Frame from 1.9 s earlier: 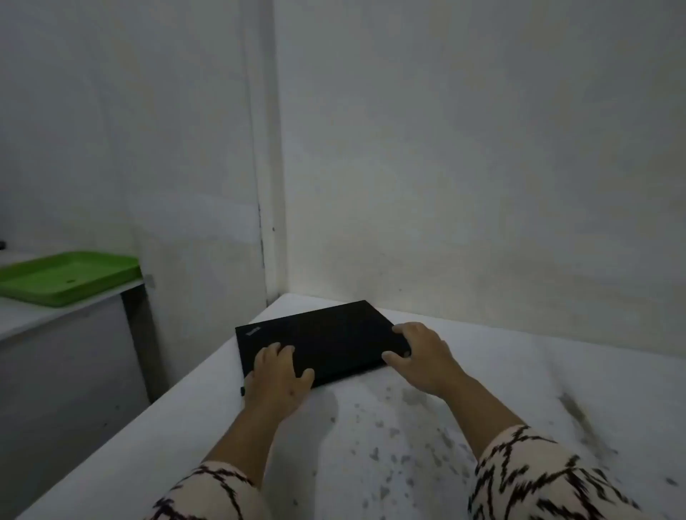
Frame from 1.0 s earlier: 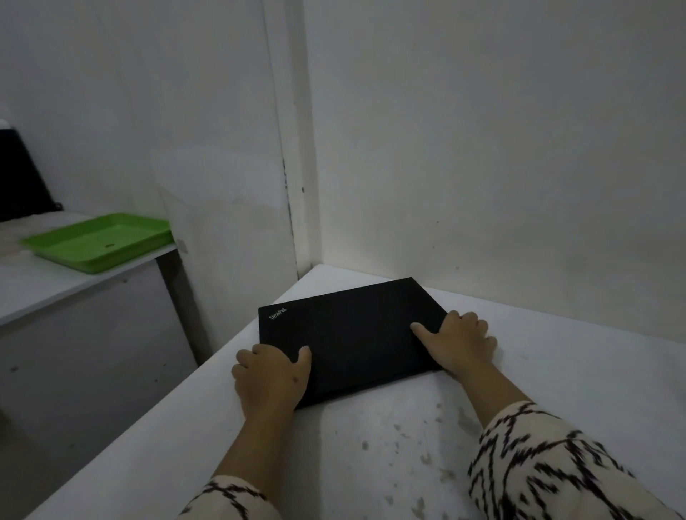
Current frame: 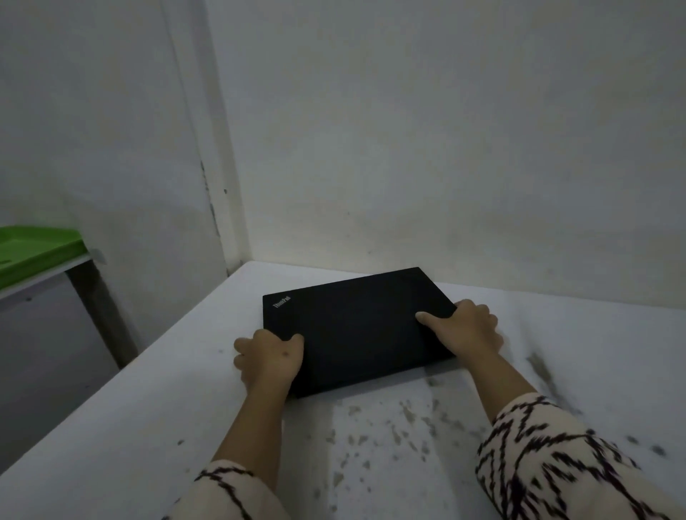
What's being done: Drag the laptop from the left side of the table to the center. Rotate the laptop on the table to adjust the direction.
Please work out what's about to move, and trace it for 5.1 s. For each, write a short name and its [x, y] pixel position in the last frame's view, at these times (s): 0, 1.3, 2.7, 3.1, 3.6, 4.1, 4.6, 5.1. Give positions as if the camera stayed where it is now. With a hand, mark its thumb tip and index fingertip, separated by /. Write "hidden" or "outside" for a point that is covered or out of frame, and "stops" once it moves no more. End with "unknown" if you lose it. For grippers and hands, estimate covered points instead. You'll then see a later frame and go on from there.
black ThinkPad laptop: [355, 328] [499, 423] [493, 429] [495, 434] [506, 437] [505, 445] [513, 450] [550, 467]
left hand: [296, 334]/[271, 344] [427, 418]/[401, 430] [433, 387]/[404, 359] [431, 385]/[404, 356] [430, 370]/[409, 367] [417, 391]/[407, 408] [439, 406]/[416, 390] outside/[457, 412]
right hand: [418, 310]/[451, 317] [588, 408]/[634, 426] [601, 418]/[606, 405] [598, 433]/[661, 398] [581, 462]/[644, 422] [595, 423]/[629, 395] [563, 453]/[602, 401] outside/[585, 472]

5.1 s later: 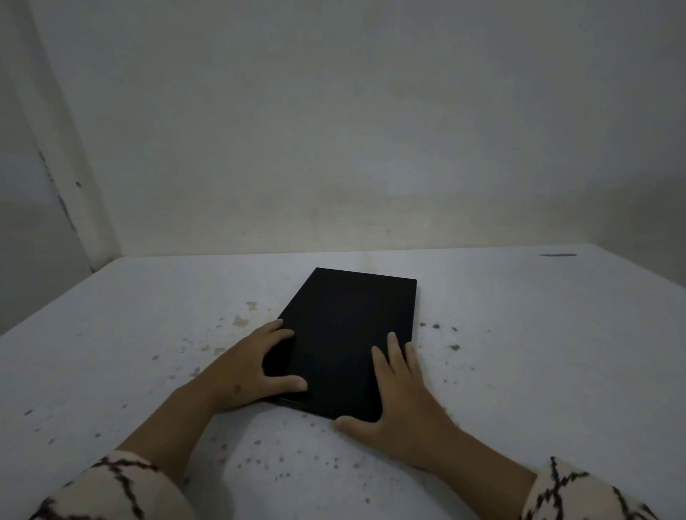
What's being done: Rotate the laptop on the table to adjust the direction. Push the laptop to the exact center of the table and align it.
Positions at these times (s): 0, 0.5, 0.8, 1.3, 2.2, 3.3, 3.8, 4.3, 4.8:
black ThinkPad laptop: [346, 335] [353, 338] [362, 340] [374, 330] [379, 329] [408, 331] [417, 326] [418, 319] [412, 317]
left hand: [310, 383]/[297, 326] [329, 395]/[310, 337] [352, 401]/[328, 346] [382, 404]/[361, 350] [305, 344]/[332, 321] [374, 368]/[375, 332] [387, 365]/[399, 335] [385, 346]/[375, 307] [391, 355]/[375, 309]
right hand: [331, 416]/[373, 336] [359, 422]/[386, 341] [406, 428]/[403, 336] [436, 396]/[443, 334] [306, 419]/[337, 340] [395, 414]/[385, 352] [433, 402]/[413, 349] [406, 378]/[421, 330] [420, 374]/[418, 336]

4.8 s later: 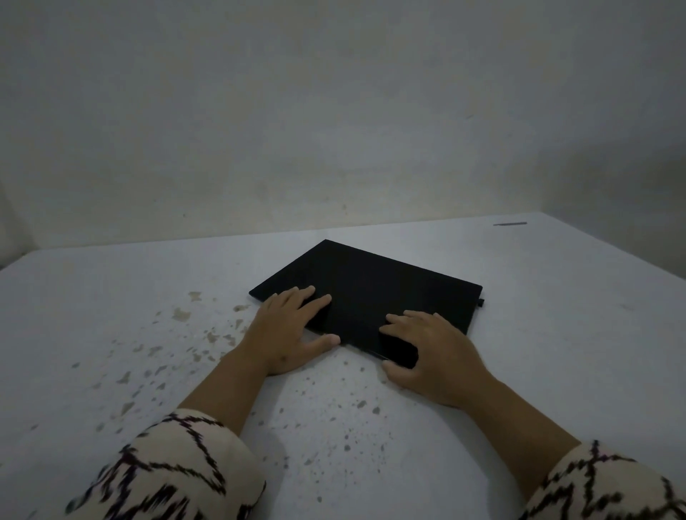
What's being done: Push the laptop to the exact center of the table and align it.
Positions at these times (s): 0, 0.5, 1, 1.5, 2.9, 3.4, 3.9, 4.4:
black ThinkPad laptop: [367, 297] [363, 289] [359, 284] [356, 281] [323, 301] [308, 307] stops
left hand: [344, 340]/[330, 290] [336, 329]/[330, 290] [335, 330]/[328, 291] [321, 308]/[302, 279] [220, 305]/[225, 311] [208, 319]/[209, 320] [232, 325]/[210, 311] [278, 328]/[268, 306]
right hand: [375, 356]/[373, 316] [398, 341]/[398, 306] [403, 323]/[398, 296] [394, 304]/[426, 272] [376, 314]/[398, 280] [363, 319]/[386, 282] [362, 320]/[387, 286] [355, 317]/[369, 289]

